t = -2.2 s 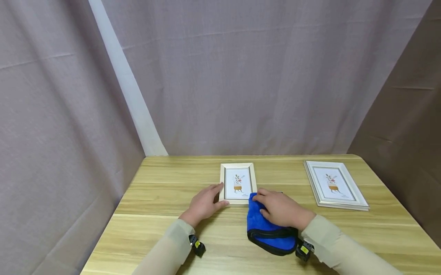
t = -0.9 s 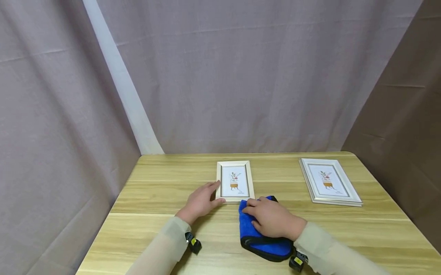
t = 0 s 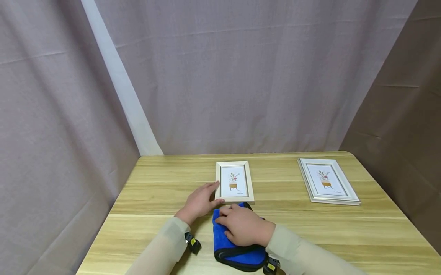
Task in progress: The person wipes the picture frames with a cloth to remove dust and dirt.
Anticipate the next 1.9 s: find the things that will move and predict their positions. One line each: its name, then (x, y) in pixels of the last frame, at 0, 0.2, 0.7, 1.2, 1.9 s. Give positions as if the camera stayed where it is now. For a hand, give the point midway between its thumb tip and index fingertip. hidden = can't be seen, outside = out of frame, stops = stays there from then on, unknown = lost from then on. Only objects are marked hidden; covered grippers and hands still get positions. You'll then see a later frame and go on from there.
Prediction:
right hand: (226, 226) (227, 225) (235, 210) (256, 182) (255, 181)

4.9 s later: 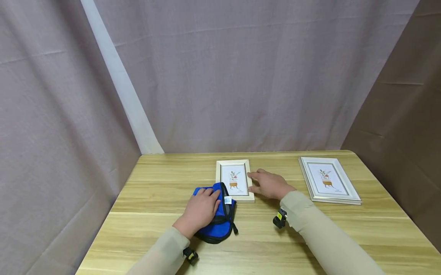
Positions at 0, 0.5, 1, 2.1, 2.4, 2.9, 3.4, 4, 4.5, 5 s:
blue cloth with black trim: (213, 214) (213, 208) (213, 201) (215, 190) (214, 191) (214, 198) (213, 205) (213, 216) (214, 220) (216, 222)
left hand: (228, 195) (227, 188) (227, 180) (228, 171) (227, 173) (227, 179) (227, 185) (227, 195) (227, 200) (229, 201)

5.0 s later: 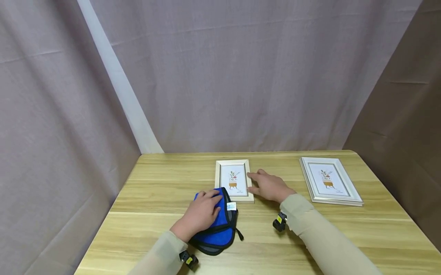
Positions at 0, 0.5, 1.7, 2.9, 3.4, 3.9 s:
blue cloth with black trim: (214, 222) (216, 224) (220, 227) (231, 229) (235, 230) (239, 231)
left hand: (228, 201) (231, 203) (236, 207) (249, 209) (252, 211) (256, 212)

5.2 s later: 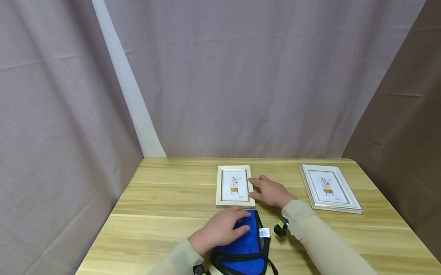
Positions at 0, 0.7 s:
left hand: (256, 219) (223, 191)

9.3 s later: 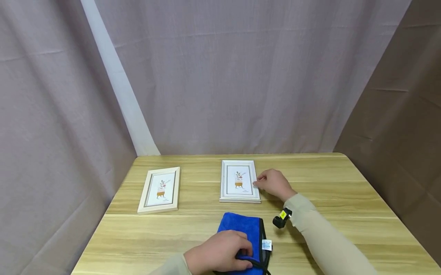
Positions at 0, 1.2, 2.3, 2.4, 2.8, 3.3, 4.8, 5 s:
blue cloth with black trim: (241, 245) (239, 245) (265, 225) (269, 222) (275, 217) (274, 218) (264, 204) (264, 200)
left hand: (258, 261) (233, 187) stops
right hand: (263, 182) (263, 233) (280, 204) (284, 201) (291, 197) (265, 203) (256, 187) (255, 185)

